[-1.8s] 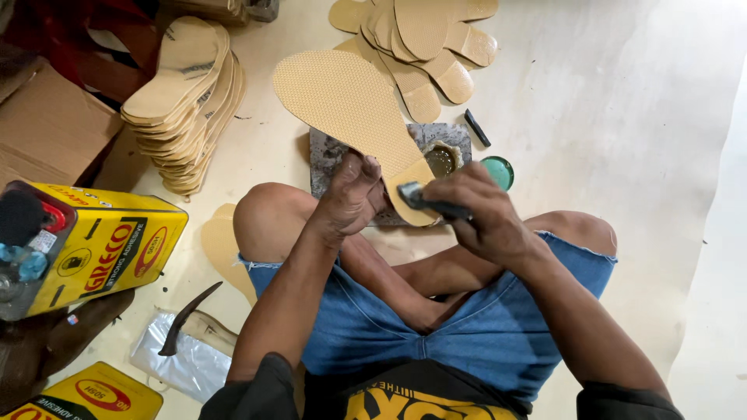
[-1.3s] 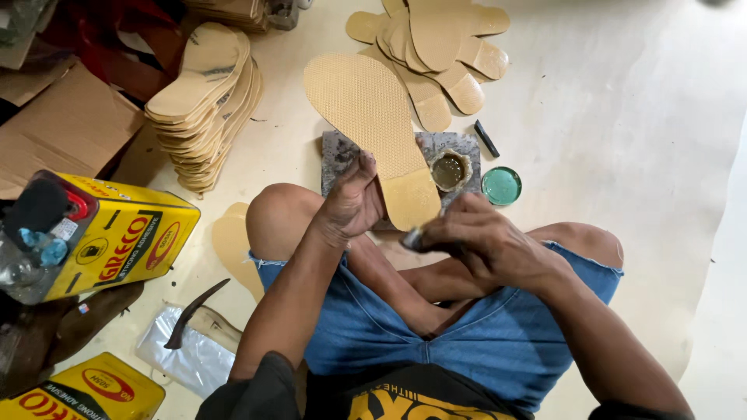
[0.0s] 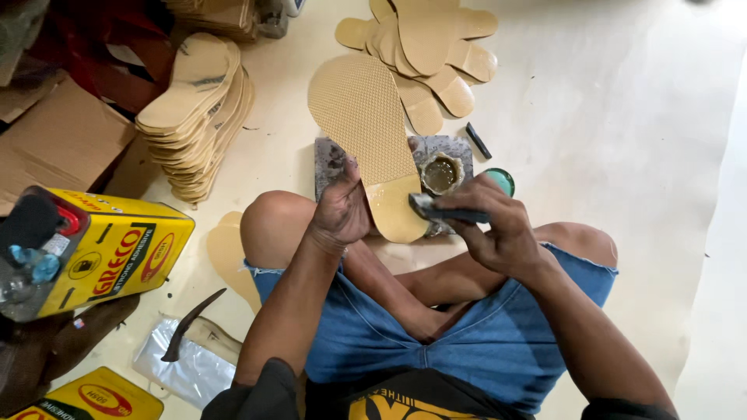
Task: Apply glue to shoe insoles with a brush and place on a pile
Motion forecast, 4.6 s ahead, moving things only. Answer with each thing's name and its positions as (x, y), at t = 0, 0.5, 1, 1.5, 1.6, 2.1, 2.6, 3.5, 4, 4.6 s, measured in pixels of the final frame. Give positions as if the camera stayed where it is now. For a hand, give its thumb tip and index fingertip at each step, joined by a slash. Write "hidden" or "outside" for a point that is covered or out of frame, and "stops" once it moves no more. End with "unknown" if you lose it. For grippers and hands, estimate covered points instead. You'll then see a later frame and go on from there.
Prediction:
black glue brush: (448, 211) (441, 186) (473, 203) (459, 188) (440, 205) (476, 176) (457, 170) (450, 195) (457, 187) (450, 207)
tan textured insole: (368, 142) (370, 148) (342, 129) (344, 132) stops
left hand: (351, 154)/(388, 136) (357, 161)/(389, 137) (342, 151)/(371, 127) (355, 152)/(367, 149) (353, 151)/(367, 148) (352, 149)/(365, 153) (361, 157)/(384, 156) (361, 157)/(382, 144) (346, 156)/(360, 124) (351, 147)/(354, 154)
right hand: (451, 216)/(444, 202) (439, 189)/(430, 180) (454, 212)/(453, 203) (461, 191)/(456, 186) (445, 203)/(443, 197) (465, 191)/(463, 186) (459, 177)/(456, 171) (450, 199)/(441, 189) (454, 192)/(450, 182) (443, 211)/(444, 203)

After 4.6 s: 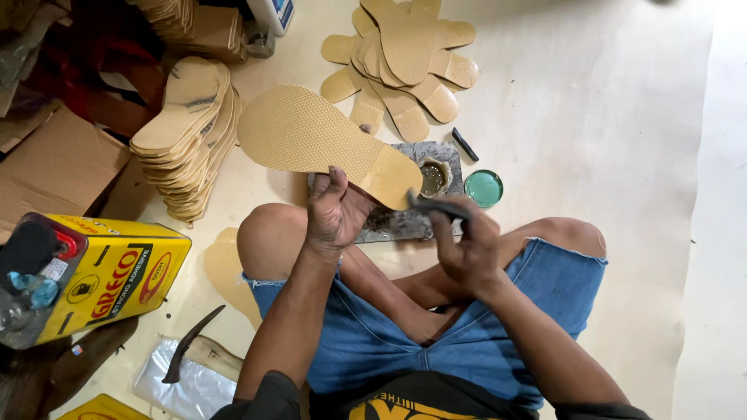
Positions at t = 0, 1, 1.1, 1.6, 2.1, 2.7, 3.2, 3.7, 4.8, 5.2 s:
black glue brush: (439, 207) (504, 167) (524, 173) (509, 179) (503, 177) (502, 177) (499, 177) (505, 173) (437, 163) (448, 174)
tan textured insole: (330, 144) (355, 141) (346, 150) (370, 34) (397, 0) (398, 11) (406, 14) (422, 14) (386, 48) (386, 48)
tan textured insole: (225, 272) (225, 272) (225, 272) (225, 272) (225, 272) (225, 272) (225, 272) (225, 272) (240, 299) (173, 252)
left hand: (340, 155)/(343, 161) (358, 179)/(364, 151) (345, 159)/(330, 126) (352, 43)/(360, 34) (384, 22)/(391, 23) (441, 50)/(425, 29) (450, 48)/(429, 39) (424, 70)/(413, 51) (251, 308)/(232, 306) (160, 283)/(198, 240)
right hand: (432, 211)/(432, 204) (502, 168)/(499, 166) (523, 170)/(519, 172) (512, 177)/(511, 174) (505, 175)/(498, 176) (504, 175)/(498, 177) (502, 175)/(495, 177) (508, 171)/(501, 171) (435, 168)/(434, 160) (450, 172)/(448, 168)

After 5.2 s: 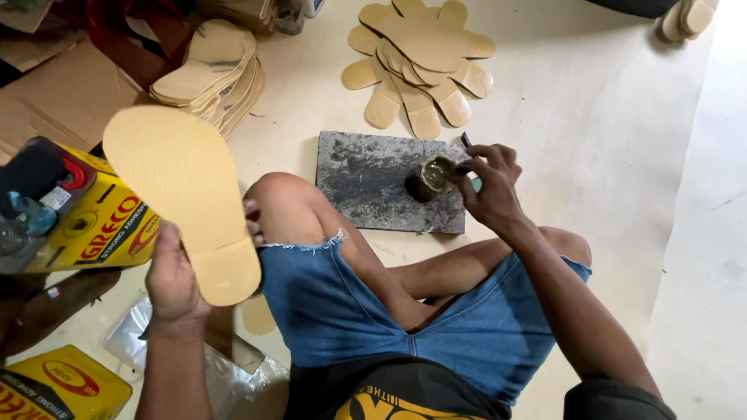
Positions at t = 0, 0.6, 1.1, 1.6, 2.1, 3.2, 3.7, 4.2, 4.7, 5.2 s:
black glue brush: (462, 168) (498, 178) (444, 204) (466, 182) (477, 175) (476, 182) (474, 179) (476, 174) (457, 184) (446, 194)
tan textured insole: (187, 196) (366, 129) (361, 133) (367, 140) (370, 141) (359, 145) (361, 141) (361, 142) (357, 143) (354, 142)
left hand: (177, 219)/(219, 186) (396, 163)/(395, 126) (401, 167)/(403, 135) (404, 173)/(411, 141) (403, 182)/(411, 142) (392, 195)/(397, 153) (401, 185)/(407, 142) (401, 186)/(403, 141) (399, 189)/(405, 148) (396, 190)/(402, 157)
right hand: (464, 166)/(464, 162) (488, 182)/(486, 172) (443, 194)/(443, 187) (460, 183)/(462, 176) (473, 178)/(478, 172) (475, 182)/(475, 176) (467, 179)/(464, 175) (472, 174)/(469, 170) (457, 180)/(455, 175) (443, 192)/(441, 189)

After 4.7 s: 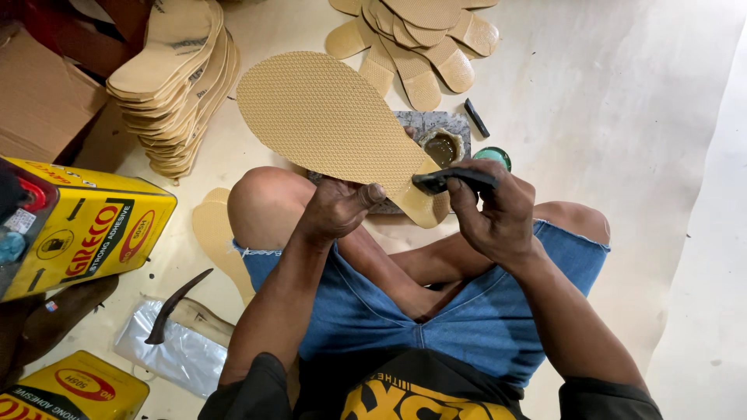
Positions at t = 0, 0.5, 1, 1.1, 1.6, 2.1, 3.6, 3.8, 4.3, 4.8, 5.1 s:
black glue brush: (454, 178) (441, 192) (423, 209) (438, 205) (439, 187) (443, 188) (458, 189) (467, 193) (447, 170) (478, 188) (444, 188)
tan textured insole: (338, 131) (335, 128) (333, 126) (333, 126) (338, 124) (346, 125) (367, 129) (373, 130) (363, 127) (349, 117) (344, 115)
left hand: (388, 184)/(392, 135) (386, 183)/(390, 145) (385, 182)/(389, 147) (383, 181)/(387, 144) (372, 167)/(379, 128) (364, 150)/(379, 137) (367, 142)/(365, 157) (368, 139)/(369, 156) (355, 140)/(363, 151) (338, 128)/(356, 134) (332, 122)/(360, 125)
right hand: (454, 173)/(451, 168) (438, 189)/(436, 185) (420, 205)/(420, 196) (430, 202)/(430, 194) (444, 182)/(438, 176) (445, 191)/(431, 183) (459, 187)/(447, 180) (466, 199)/(462, 188) (443, 170)/(434, 159) (467, 185)/(470, 183) (448, 179)/(449, 171)

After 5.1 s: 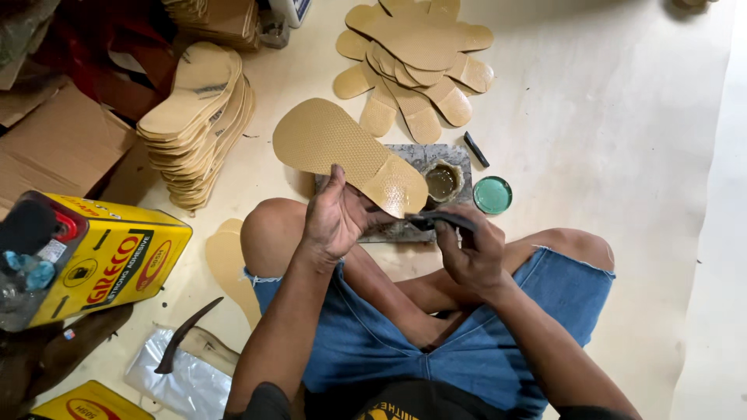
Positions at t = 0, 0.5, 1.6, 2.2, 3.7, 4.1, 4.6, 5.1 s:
black glue brush: (441, 219) (447, 177) (433, 217) (447, 184) (413, 240) (417, 245) (443, 212) (451, 202)
tan textured insole: (348, 154) (369, 166) (352, 158) (329, 160) (356, 165) (354, 166) (348, 154) (369, 161)
left hand: (337, 161)/(363, 163) (356, 169)/(364, 176) (344, 164)/(357, 167) (336, 154)/(332, 170) (374, 185)/(377, 176) (361, 177)/(361, 179) (350, 173)/(355, 163) (366, 187)/(376, 176)
right hand: (445, 212)/(446, 204) (449, 178)/(444, 173) (438, 214)/(436, 208) (444, 188)/(449, 188) (413, 234)/(400, 225) (424, 249)/(408, 238) (441, 215)/(441, 209) (447, 202)/(447, 196)

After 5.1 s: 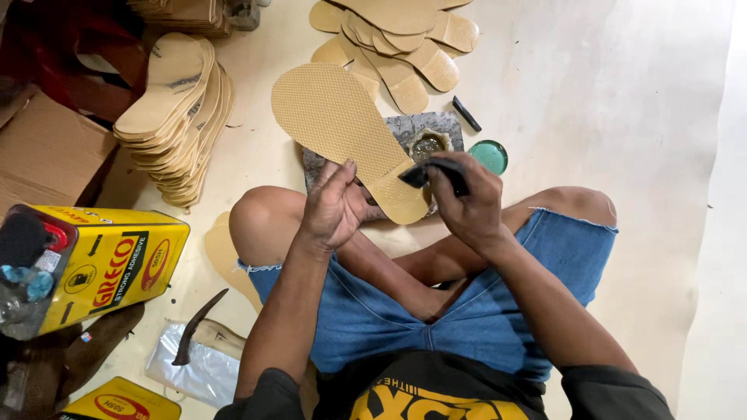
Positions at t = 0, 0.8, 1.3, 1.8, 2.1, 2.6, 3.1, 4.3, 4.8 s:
black glue brush: (434, 170) (463, 146) (451, 216) (528, 151) (504, 149) (497, 147) (493, 152) (497, 161) (434, 141)
tan textured insole: (348, 136) (357, 144) (347, 134) (312, 126) outside outside (371, 1) (364, 14) (364, 14)
tan textured insole: (224, 259) (224, 259) (224, 259) (224, 259) (224, 259) (224, 259) (224, 259) (244, 276) (154, 251)
left hand: (348, 164)/(357, 152) (349, 168)/(362, 158) (330, 151)/(355, 135) (317, 137)/(300, 117) (316, 44)/(306, 4) outside (348, 4)/outside (268, 291)/(230, 293) (173, 286)/(193, 263)
right hand: (431, 170)/(429, 164) (457, 148)/(455, 150) (438, 215)/(437, 206) (522, 153)/(517, 153) (508, 145)/(507, 150) (498, 145)/(494, 153) (493, 148)/(489, 149) (494, 160)/(490, 167) (437, 140)/(437, 135)

